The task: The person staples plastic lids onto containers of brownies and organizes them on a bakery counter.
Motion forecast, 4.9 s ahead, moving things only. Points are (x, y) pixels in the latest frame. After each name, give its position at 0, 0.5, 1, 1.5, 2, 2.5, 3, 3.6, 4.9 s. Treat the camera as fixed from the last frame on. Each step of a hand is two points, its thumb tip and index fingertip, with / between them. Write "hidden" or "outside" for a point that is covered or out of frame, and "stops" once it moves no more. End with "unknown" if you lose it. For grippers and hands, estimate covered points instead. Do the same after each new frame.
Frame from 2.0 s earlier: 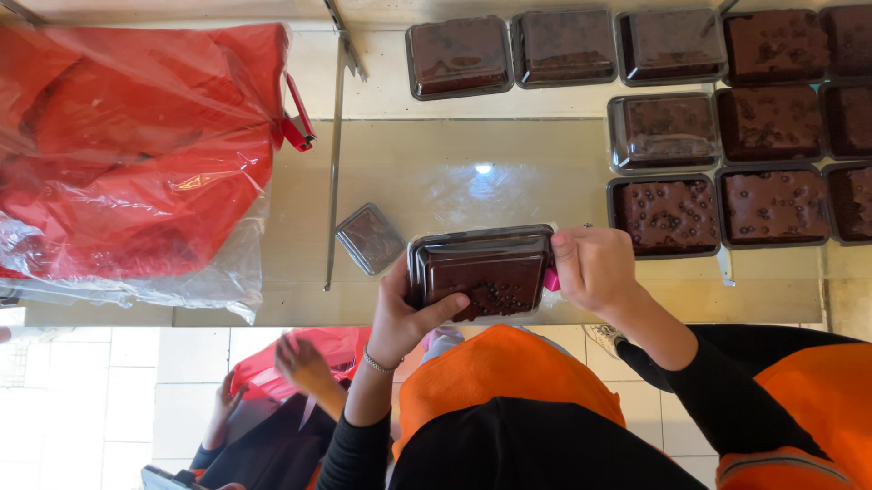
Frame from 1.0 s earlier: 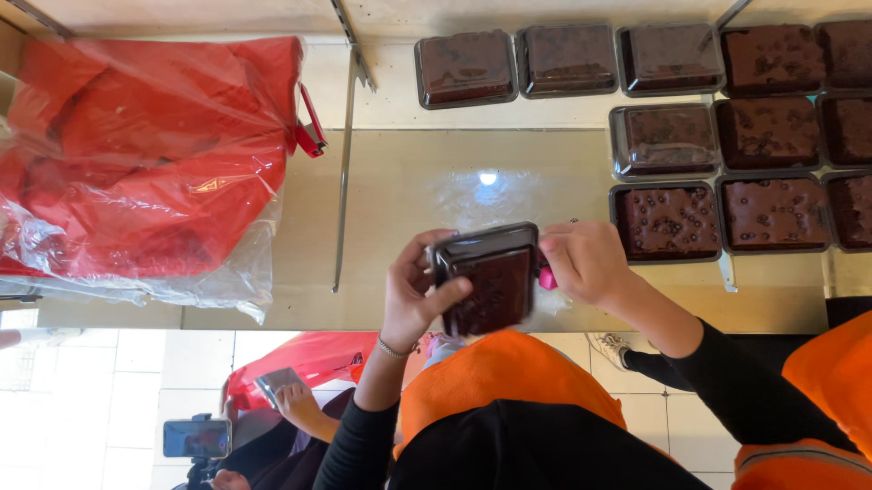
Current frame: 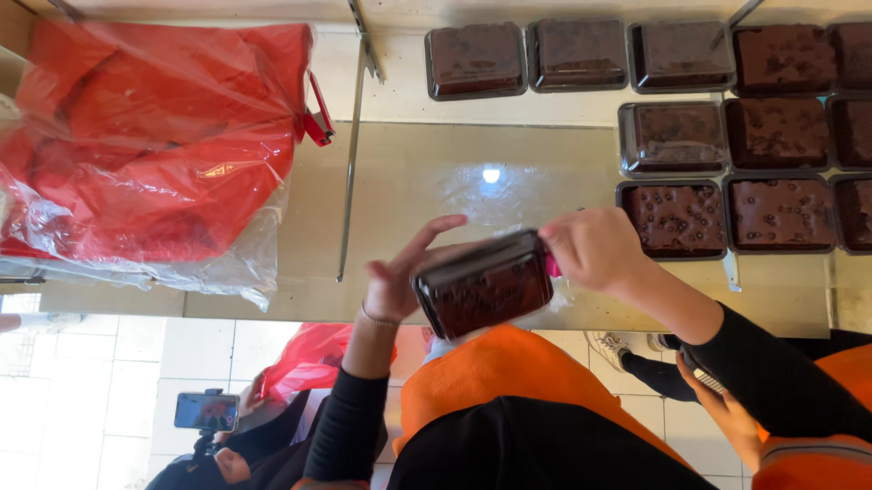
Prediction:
pink stapler: (550, 263) (573, 245) (599, 226) (528, 270) (552, 295) (570, 331) (555, 336) (539, 317) (553, 288)
plastic brownie container: (485, 286) (494, 300) (491, 305) (476, 313) (390, 273) (381, 259) (381, 259) (381, 259) hidden
plastic brownie container: (474, 61) (474, 61) (474, 61) (474, 61) (474, 61) (474, 61) (477, 179) (492, 245) (497, 257)
left hand: (367, 280)/(470, 221) (497, 324)/(497, 274) (492, 320)/(493, 280) (474, 324)/(483, 301) (411, 293)/(393, 311) (505, 126)/(499, 69) (509, 249)/(515, 178) (471, 245)/(449, 233) (530, 294)/(508, 263)
right hand: (547, 239)/(572, 265) (515, 293)/(547, 270) (513, 291)/(545, 277) (518, 272)/(528, 273) (560, 275)/(540, 300) (589, 319)/(546, 336) (553, 297)/(526, 280) (531, 282)/(519, 274) (579, 260)/(566, 298)

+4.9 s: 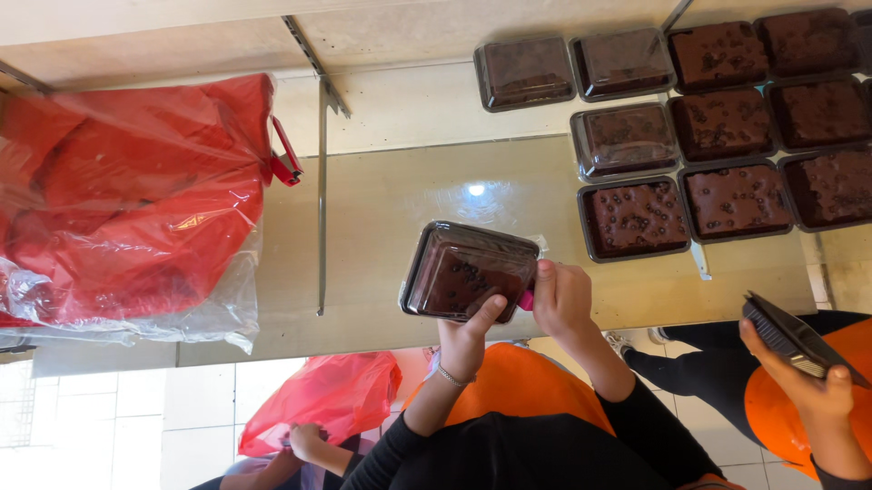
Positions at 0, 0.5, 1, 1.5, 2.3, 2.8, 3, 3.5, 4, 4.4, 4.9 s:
pink stapler: (527, 297) (536, 290) (525, 285) (517, 274) (530, 292) (534, 273) (523, 290) (531, 280) (576, 253) (515, 312) (550, 329)
plastic brownie container: (470, 272) (443, 260) (459, 267) (446, 260) (476, 289) (466, 296) (476, 322) (463, 291) (465, 315) (464, 351) (319, 296)
left hand: (506, 305)/(481, 277) (462, 280)/(445, 256) (490, 298)/(462, 267) (471, 284)/(450, 259) (498, 330)/(482, 314) (475, 340)/(461, 326) (478, 365)/(460, 338) (463, 322)/(436, 263) (484, 331)/(466, 297) (468, 352)/(456, 329) (389, 341)/(398, 324)
right hand: (547, 267)/(542, 305) (565, 265)/(519, 300) (540, 254)/(543, 295) (534, 241)/(526, 286) (530, 270)/(542, 288) (537, 251)/(532, 281) (508, 296)/(517, 280) (527, 260)/(548, 278) (489, 315)/(516, 291) (509, 329)/(509, 303) (567, 327)/(535, 319)

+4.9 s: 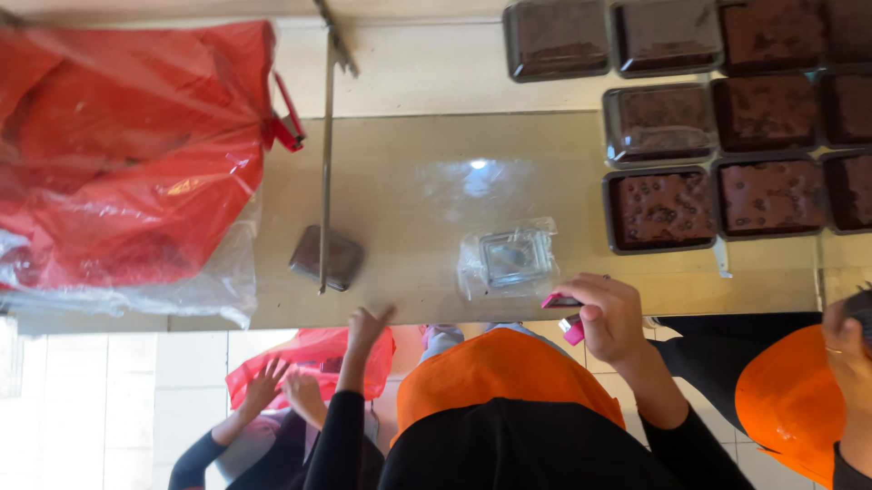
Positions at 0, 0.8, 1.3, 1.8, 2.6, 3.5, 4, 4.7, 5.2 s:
pink stapler: (567, 316) (635, 354) (522, 317) (533, 323) (544, 276) (539, 278) (597, 234) (585, 227) (532, 292)
plastic brownie container: (557, 38) (542, 48) (479, 244) (469, 254) (485, 272) (478, 288) (478, 312) (492, 307) (431, 360)
left hand: (389, 313)/(399, 297) (564, 95)/(553, 40) (480, 256)/(459, 201) (438, 276)/(409, 247) (468, 303)/(430, 277) (475, 291)/(445, 255) (509, 320)/(489, 259) (491, 339)/(484, 253) (420, 353)/(424, 334)
right hand: (589, 317)/(549, 304) (666, 341)/(609, 338) (514, 280)/(507, 273) (523, 283)/(512, 272) (549, 247)/(564, 284) (531, 261)/(544, 276) (507, 290)/(537, 276) (492, 314)/(526, 279) (539, 309)/(520, 286)

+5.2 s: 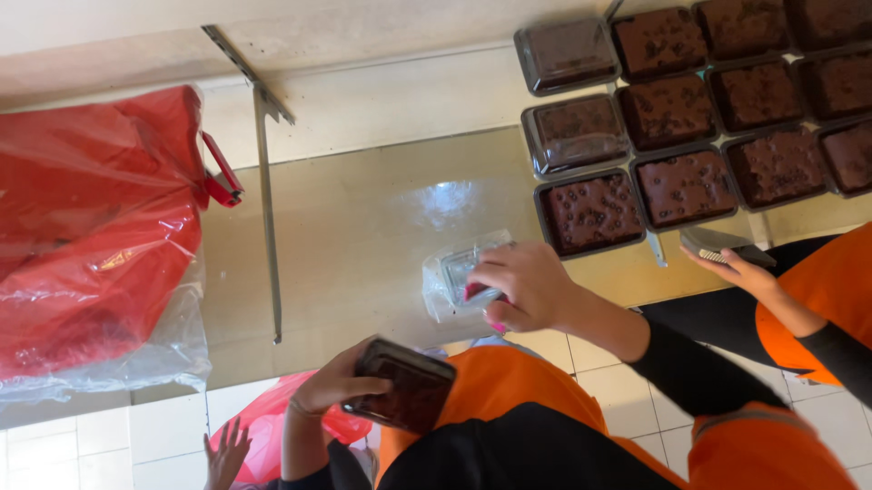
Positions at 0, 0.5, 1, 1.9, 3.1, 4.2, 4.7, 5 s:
pink stapler: (484, 305) (541, 334) (589, 351) (500, 310) (478, 316) (501, 290) (585, 293) (579, 300)
plastic brownie container: (401, 387) (284, 265) (284, 265) hidden hidden hidden hidden hidden
plastic brownie container: (575, 135) (575, 135) (575, 130) (436, 312) (434, 337) (450, 311) (452, 324) (453, 331)
left hand: (392, 381)/(394, 360) (401, 362)/(387, 387) (558, 144)/(514, 177) (416, 344)/(397, 310) (399, 340)/(397, 310) (316, 309)/(403, 289) unknown
right hand: (488, 321)/(475, 300) (556, 328)/(522, 342) (614, 334)/(566, 346) (495, 293)/(502, 302) (462, 289)/(489, 316) (498, 257)/(508, 297) (493, 319)/(517, 311) (496, 305)/(518, 317)

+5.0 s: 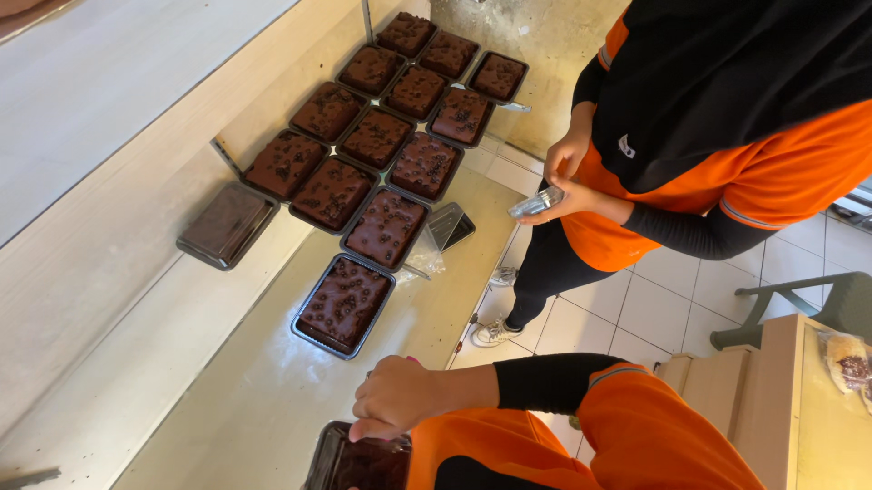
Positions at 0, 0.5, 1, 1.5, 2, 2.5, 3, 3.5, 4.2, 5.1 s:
pink stapler: (411, 359) (376, 422) (384, 453) (426, 464) (424, 453) (408, 466) (338, 452) (337, 444) (323, 384) (322, 390)
plastic brownie container: (228, 225) (228, 225) (228, 225) (228, 225) (201, 268) (134, 488) outside outside outside outside
right hand: (353, 437)/(389, 418) (367, 421)/(383, 425) (374, 442)/(389, 456) (412, 443)/(422, 472) (408, 440)/(420, 456) (390, 441)/(396, 484) (307, 466)/(341, 438) (299, 444)/(358, 426) outside/(328, 460) outside/(325, 465)

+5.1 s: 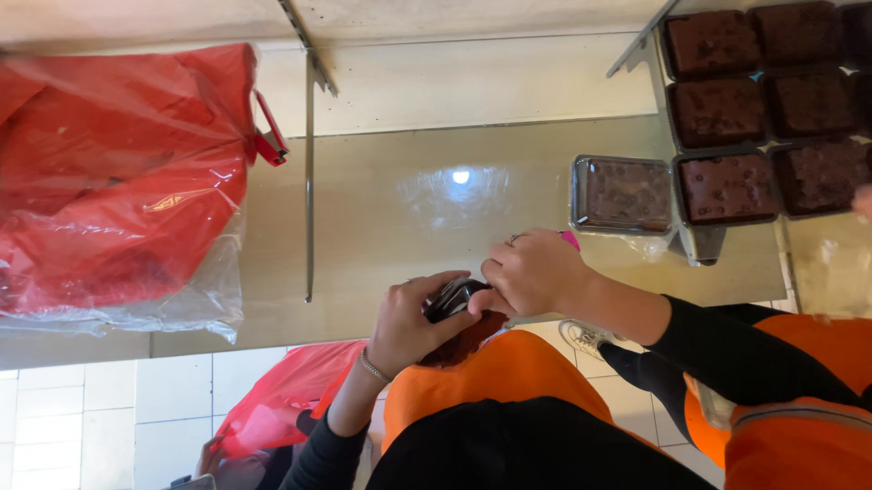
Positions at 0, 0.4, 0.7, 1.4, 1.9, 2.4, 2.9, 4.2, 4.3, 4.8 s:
pink stapler: (568, 241) (518, 283) (538, 265) (572, 278) (553, 323) (605, 320) (567, 330) (519, 330) (525, 302) (531, 260)
plastic brownie container: (461, 321) (465, 309) (464, 297) (499, 345) (385, 288) (360, 274) stops
plastic brownie container: (620, 195) (620, 195) (620, 195) (620, 195) (620, 195) (620, 195) (489, 248) (461, 242) (449, 234) (466, 242)
left hand: (481, 324)/(470, 280) (386, 343)/(431, 272) (445, 336)/(424, 278) (463, 369)/(474, 319) (397, 321)/(381, 306) (519, 300)/(536, 289) (479, 250)/(495, 242) (480, 275)/(455, 240) (467, 267)/(444, 236) (494, 278)/(468, 247)
right hand: (471, 312)/(504, 284) (503, 259)/(529, 288) (527, 257)/(544, 272) (486, 323)/(517, 320) (563, 303)/(529, 319) (622, 275)/(606, 243) (561, 290)/(532, 276) (518, 284)/(501, 274) (542, 266)/(510, 268) (543, 235)/(552, 269)

